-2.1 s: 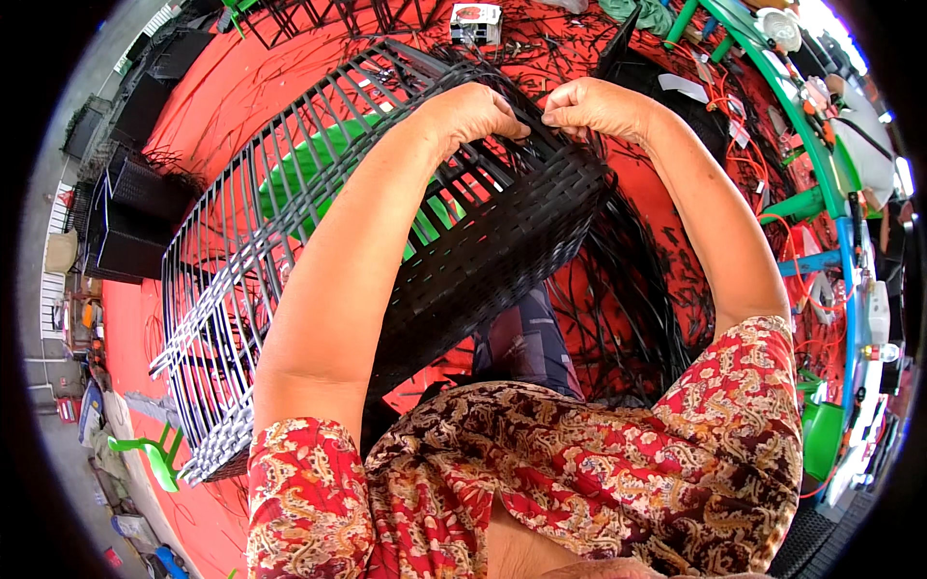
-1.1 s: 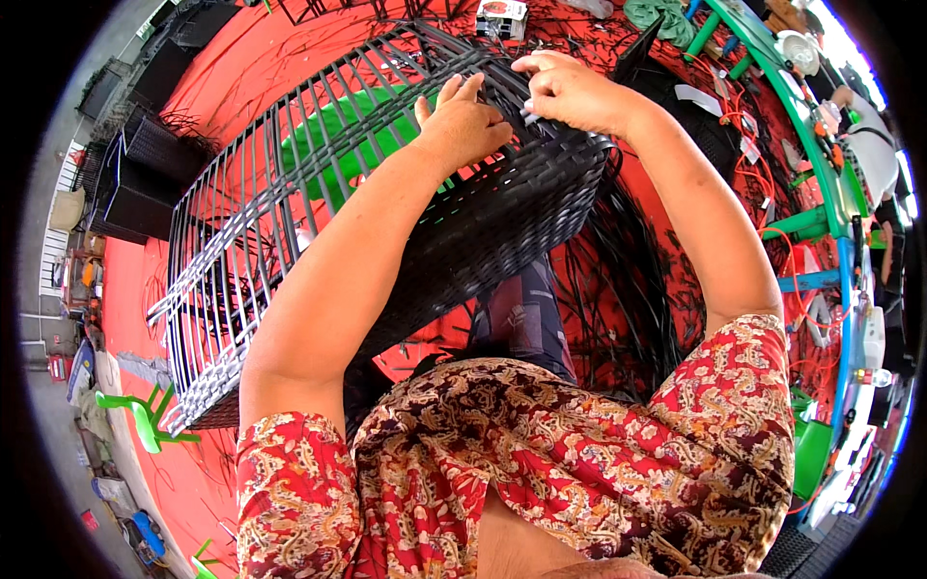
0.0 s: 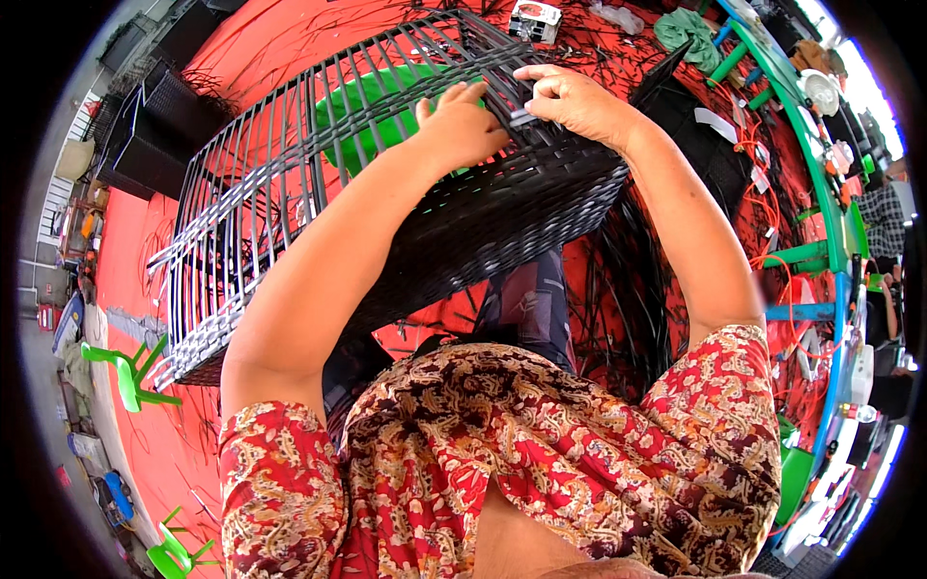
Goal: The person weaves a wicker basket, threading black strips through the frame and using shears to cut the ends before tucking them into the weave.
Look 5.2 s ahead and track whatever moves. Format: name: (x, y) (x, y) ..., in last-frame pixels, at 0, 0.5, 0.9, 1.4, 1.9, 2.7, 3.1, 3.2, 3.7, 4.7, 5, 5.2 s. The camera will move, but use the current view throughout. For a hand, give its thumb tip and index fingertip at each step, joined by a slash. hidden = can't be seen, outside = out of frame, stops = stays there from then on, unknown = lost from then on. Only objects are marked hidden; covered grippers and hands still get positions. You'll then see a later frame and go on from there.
black wicker basket frame: (391, 200) (390, 197) (392, 198) (386, 201) (386, 202) (373, 206) (366, 210) (363, 212) (364, 211) (354, 221) (356, 220) (358, 215)
black plastic weaving strip: (519, 117) (523, 126) (510, 112) (491, 131) (484, 132) (463, 148) (451, 147) (431, 138) (424, 155) (385, 172) (391, 175) (387, 167)
left hand: (503, 139)/(497, 130) (516, 138)/(511, 130) (512, 126)/(515, 128) (475, 154)/(472, 146) (485, 152)/(489, 144) (447, 166)/(446, 155) (447, 159)/(448, 156) (429, 148)/(436, 149) (414, 177)/(417, 163) (359, 187)/(364, 173) (365, 187)/(370, 177) (370, 182)/(372, 170)
right hand: (528, 106)/(551, 117) (536, 121)/(552, 128) (516, 108)/(513, 102) (492, 118)/(516, 130) (482, 131)/(495, 139) (464, 136)/(492, 142) (455, 135)/(471, 133) (435, 135)/(441, 132) (426, 151)/(448, 150) (385, 159)/(413, 161) stops

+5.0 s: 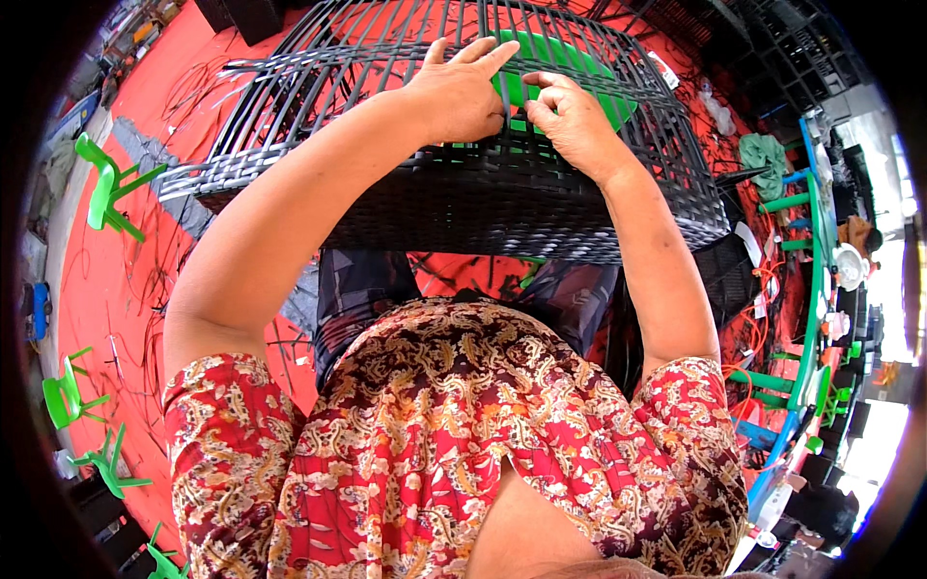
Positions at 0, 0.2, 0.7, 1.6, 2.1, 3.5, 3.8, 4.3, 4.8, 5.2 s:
black wicker basket frame: (461, 142) (461, 139) (465, 143) (454, 147) (453, 148) (454, 148) (446, 152) (439, 153) (449, 151) (449, 151)
black plastic weaving strip: (517, 123) (513, 115) (518, 114) (480, 93) (471, 115) (444, 112) (419, 117) (367, 122) (398, 108) (397, 117)
left hand: (488, 118)/(492, 114) (490, 118)/(491, 109) (497, 123)/(505, 107) (475, 98)/(475, 96) (454, 122)/(459, 114) (428, 129)/(437, 121) (394, 129)/(395, 126) (348, 122)/(341, 130) (372, 118)/(378, 111) (378, 126)/(389, 117)
right hand: (528, 106)/(538, 121) (523, 109)/(535, 122) (531, 110)/(539, 119) (487, 100)/(487, 102) (480, 119)/(496, 123) (447, 122)/(458, 122) (432, 108)/(428, 98) (390, 134)/(392, 127) (417, 101)/(435, 118) (397, 126)/(425, 136)

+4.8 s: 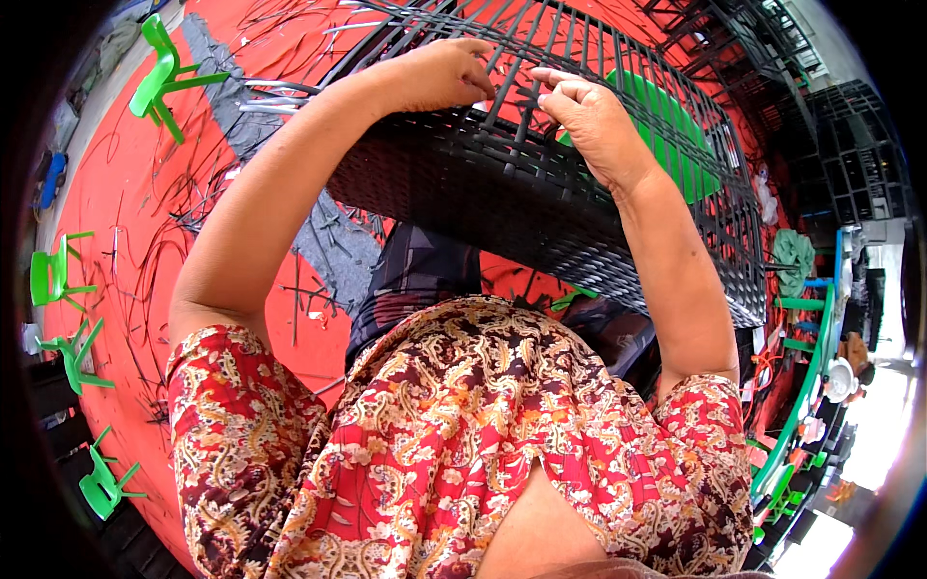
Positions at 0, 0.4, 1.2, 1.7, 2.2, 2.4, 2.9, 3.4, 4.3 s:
black plastic weaving strip: (514, 98) (509, 106) (466, 82) (485, 99) (451, 95) (448, 102) (437, 98) (435, 83) (400, 72)
left hand: (483, 97)/(487, 93) (484, 107)/(497, 103) (436, 72)/(445, 61) (459, 103)/(467, 96) (448, 103)/(457, 98) (435, 106)/(444, 101) (412, 99)/(422, 95) (418, 98)/(432, 94) (381, 88)/(392, 78)
right hand: (540, 100)/(550, 122) (513, 115)/(533, 134) (484, 91)/(489, 103) (494, 106)/(507, 115) (455, 102)/(455, 95) (461, 105)/(469, 113) (449, 99)/(457, 114) (439, 90)/(452, 96) (406, 62)/(417, 87)

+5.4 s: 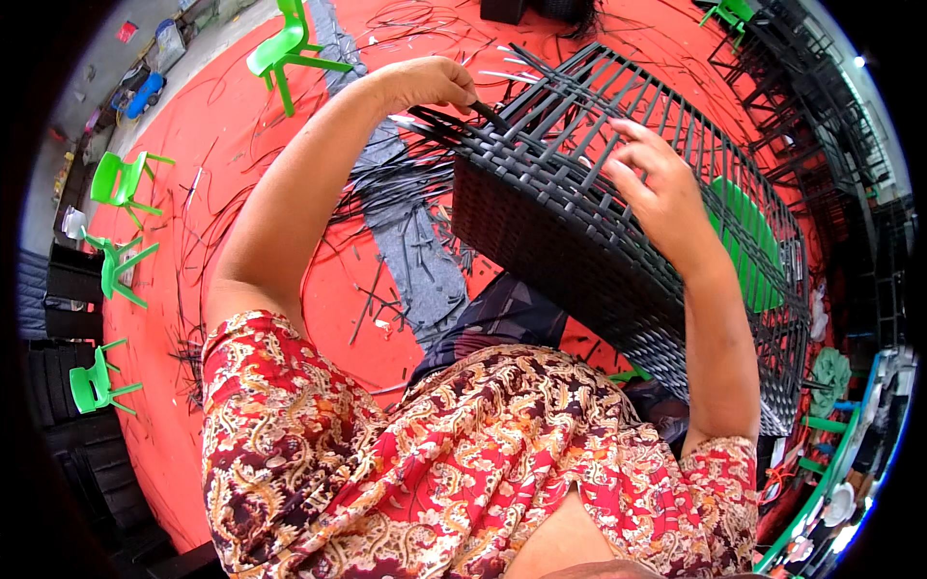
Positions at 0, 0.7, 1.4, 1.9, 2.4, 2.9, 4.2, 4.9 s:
black wicker basket frame: (626, 224) (620, 222) (639, 238) (657, 270) (647, 266) (654, 265) (645, 253) (665, 256)
black plastic weaving strip: (490, 116) (546, 157) (652, 230) (681, 293) (666, 287) (633, 278) hidden hidden
left hand: (472, 103)/(471, 106) (453, 94)/(444, 101) (478, 114)/(471, 108) (413, 91)/(415, 94) (400, 95)/(405, 96) (423, 74)/(420, 78) (582, 145)/(609, 128) (616, 245)/(624, 220)
right hand: (619, 165)/(620, 169) (740, 305)/(733, 310) (759, 353)/(762, 345) (797, 385)/(794, 378) (785, 373)/(779, 367) (788, 341)/(783, 334) (742, 259)/(749, 243) (687, 354)/(720, 312)

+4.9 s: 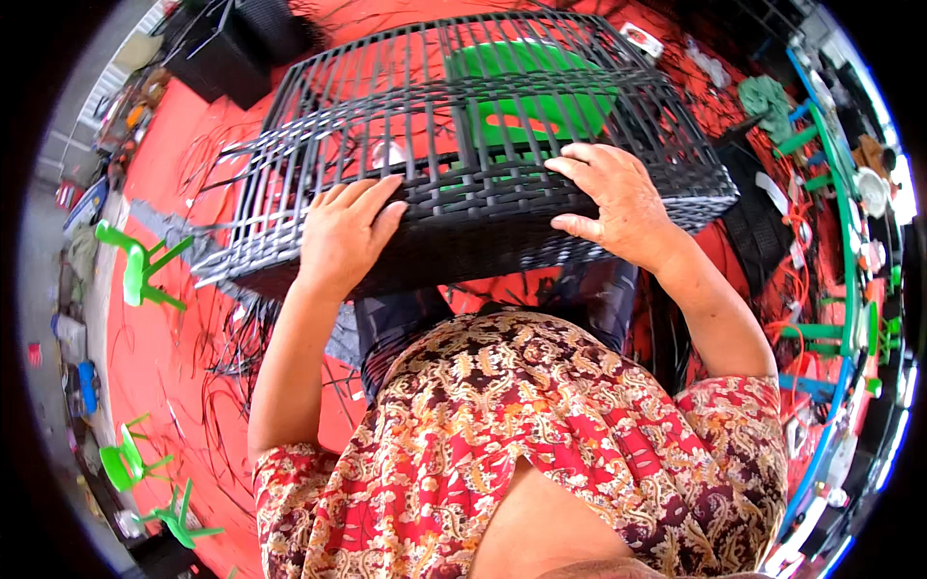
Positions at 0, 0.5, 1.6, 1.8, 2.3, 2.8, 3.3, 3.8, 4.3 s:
black wicker basket frame: (471, 166) (452, 175) (492, 164) (517, 183) (469, 161) hidden hidden hidden hidden
black plastic weaving strip: hidden hidden hidden hidden hidden hidden (647, 286) (644, 284) (632, 272)
left hand: (410, 207)/(404, 178) (285, 231)/(288, 213) (448, 130)/(444, 126) (416, 120)/(420, 107) (322, 110)/(336, 88) unknown
right hand: (573, 227)/(570, 163) (622, 228)/(624, 161) (589, 111)/(579, 104) (675, 106)/(664, 98) (646, 320)/(642, 320) (653, 284)/(656, 284) (640, 289)/(641, 289) (637, 285)/(644, 286) (631, 276)/(630, 278)

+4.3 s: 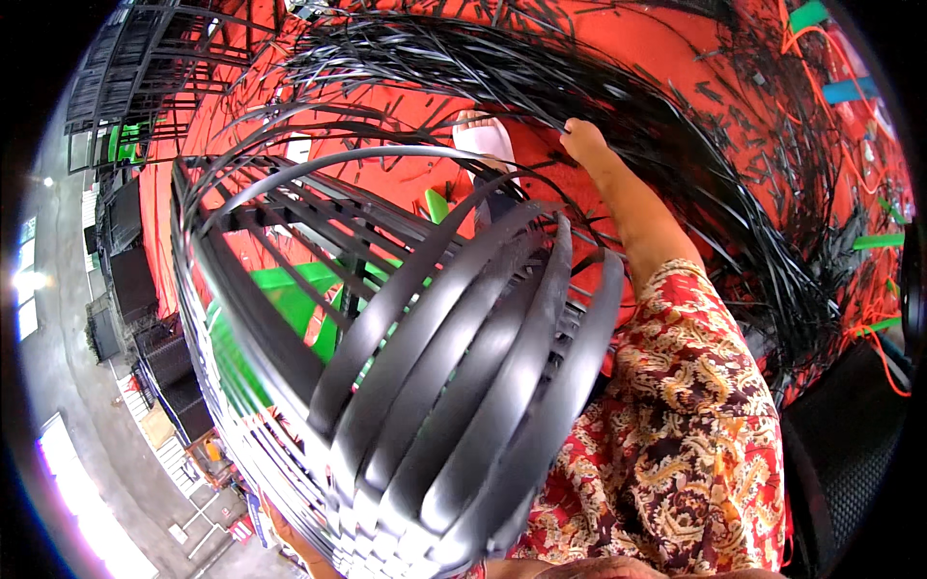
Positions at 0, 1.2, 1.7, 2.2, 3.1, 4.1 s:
black plastic weaving strip: (562, 129) (598, 251) (327, 279) (406, 310) (455, 288) (258, 37)
right hand: (565, 134)/(568, 133) (703, 284)/(708, 283) (743, 300)/(741, 296) (394, 317)/(412, 320) (467, 320)/(455, 307) (255, 6)/outside

